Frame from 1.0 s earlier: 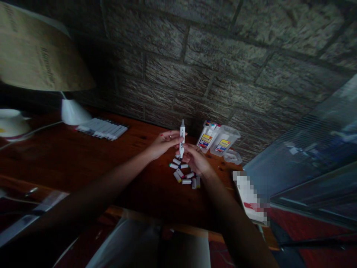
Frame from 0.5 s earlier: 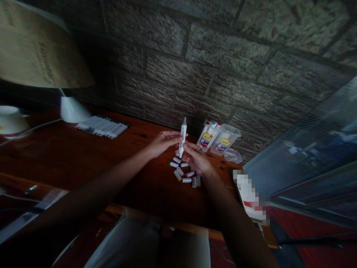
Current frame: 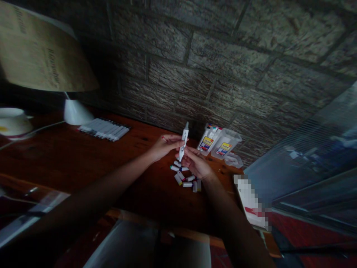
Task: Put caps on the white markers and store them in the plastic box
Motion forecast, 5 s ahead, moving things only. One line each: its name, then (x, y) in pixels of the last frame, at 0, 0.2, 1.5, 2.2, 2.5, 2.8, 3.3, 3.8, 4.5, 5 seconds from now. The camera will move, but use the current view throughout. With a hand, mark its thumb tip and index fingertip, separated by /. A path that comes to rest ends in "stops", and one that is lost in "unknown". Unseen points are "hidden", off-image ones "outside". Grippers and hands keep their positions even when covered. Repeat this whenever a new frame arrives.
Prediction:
white marker: (184, 142) (183, 141) (198, 140) (197, 143) (198, 145) (200, 144) (204, 139) (211, 146) (200, 152) (210, 150)
white marker cap: hidden hidden (184, 160) (184, 160) (184, 160) (183, 160) (180, 150) (181, 147) (180, 145) (181, 142)
left hand: (185, 143)/(188, 140) (186, 143)/(188, 141) (179, 166)/(182, 164) (180, 166)/(182, 162) (179, 167)/(181, 164) (179, 165)/(183, 160) (182, 156)/(182, 150) (183, 152)/(183, 148) (182, 150)/(184, 147) (183, 147)/(184, 142)
right hand: (185, 149)/(178, 150) (184, 149)/(178, 150) (197, 144)/(195, 137) (199, 146)/(195, 137) (199, 146)/(195, 137) (202, 145)/(198, 137) (205, 141)/(202, 137) (202, 137)/(201, 142) (187, 147)/(185, 146) (199, 143)/(197, 142)

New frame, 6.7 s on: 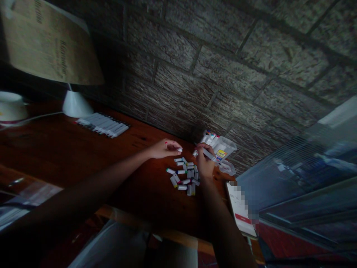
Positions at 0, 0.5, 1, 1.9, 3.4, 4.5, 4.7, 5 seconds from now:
white marker: hidden hidden hidden (214, 152) (202, 148) (198, 151) (199, 149) (200, 147)
white marker cap: (179, 150) (178, 166) stops
white marker cap with dark end: (182, 188) (182, 188) (182, 188) (184, 186) (183, 148) (182, 152) stops
left hand: (180, 155)/(182, 151) (178, 170)/(179, 167) (181, 164)/(181, 164) (183, 193)/(181, 187) (184, 151)/(186, 147) (184, 156)/(186, 153) stops

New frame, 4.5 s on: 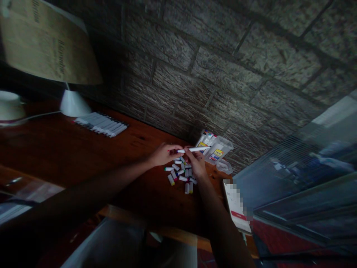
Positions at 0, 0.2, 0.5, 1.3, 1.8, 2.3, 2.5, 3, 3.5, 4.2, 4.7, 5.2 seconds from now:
white marker: (196, 150) (197, 148) (198, 146) (189, 143) (179, 146) (178, 145) (178, 145) (176, 143) (173, 141) (175, 140) (176, 141) (179, 145)
left hand: (182, 155)/(184, 152) (183, 155)/(183, 154) (182, 156)/(184, 152) (182, 150)/(185, 145) (181, 148)/(182, 151) (181, 148)/(177, 154) (180, 146)/(178, 152) (177, 138)/(181, 144) (175, 136)/(177, 141) (179, 140)/(173, 149) (179, 143)/(173, 152) (181, 148)/(176, 154)
right hand: (186, 148)/(185, 150) (184, 150)/(184, 149) (184, 150)/(184, 148) (183, 153)/(182, 150) (177, 156)/(176, 155) (177, 154)/(177, 152) (179, 152)/(176, 151) (180, 151)/(183, 147) (180, 151)/(179, 149) stops

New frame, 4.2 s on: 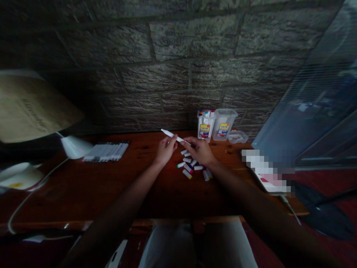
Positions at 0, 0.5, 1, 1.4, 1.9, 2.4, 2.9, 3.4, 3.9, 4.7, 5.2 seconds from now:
white marker: (173, 136) (175, 137) (179, 138) (184, 136) (183, 138) (182, 140) (183, 141) (184, 139) (184, 139) (188, 138) (188, 138)
left hand: (177, 134)/(176, 144) (178, 137)/(177, 148) (183, 141)/(181, 149) (183, 140)/(184, 144) (183, 140)/(182, 149) (180, 137)/(180, 147) (182, 140)/(181, 153) (182, 140)/(182, 148) (182, 136)/(181, 141) (187, 143)/(187, 149) (185, 142)/(185, 151)

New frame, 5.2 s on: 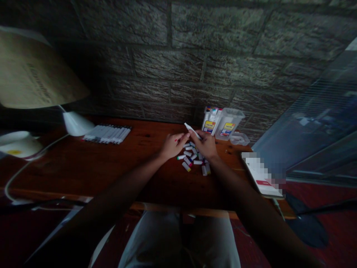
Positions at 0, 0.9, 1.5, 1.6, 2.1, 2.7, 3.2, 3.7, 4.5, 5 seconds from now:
white marker: (193, 132) (193, 131) (197, 124) (198, 125) (202, 126) (201, 131) (202, 132) (207, 126) (196, 129) (195, 129)
left hand: (189, 136)/(187, 144) (190, 137)/(190, 144) (192, 140)/(192, 139) (192, 139)/(192, 139) (191, 136)/(189, 138) (190, 139)/(188, 136) (190, 139)/(190, 136) (190, 138)/(191, 135) (177, 136)/(177, 134) (176, 138)/(175, 135)
right hand: (191, 132)/(189, 136) (193, 131)/(192, 138) (193, 130)/(192, 126) (194, 130)/(193, 127) (195, 131)/(195, 128) (194, 132)/(196, 131) (190, 136)/(191, 133) (195, 130)/(197, 130) (196, 130)/(194, 130) (195, 129)/(193, 136)

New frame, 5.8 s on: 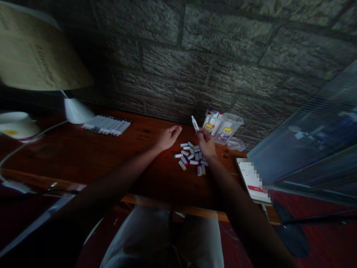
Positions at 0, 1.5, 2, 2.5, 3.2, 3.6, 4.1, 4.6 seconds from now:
white marker: (196, 127) (176, 135) (183, 137) stops
white marker cap: hidden (205, 157) (206, 137) (199, 132) (194, 134) (191, 135) stops
left hand: (181, 129)/(183, 130) (182, 136)/(179, 136) (186, 137)/(186, 138) (187, 138)/(189, 136) (186, 137)/(187, 134) (185, 137)/(187, 135) stops
right hand: (198, 130)/(195, 130) (204, 156)/(200, 153) (209, 134)/(206, 131) (203, 130)/(201, 129) (198, 134)/(197, 130) (195, 135)/(194, 132) (193, 136)/(193, 135) (192, 137)/(190, 136)

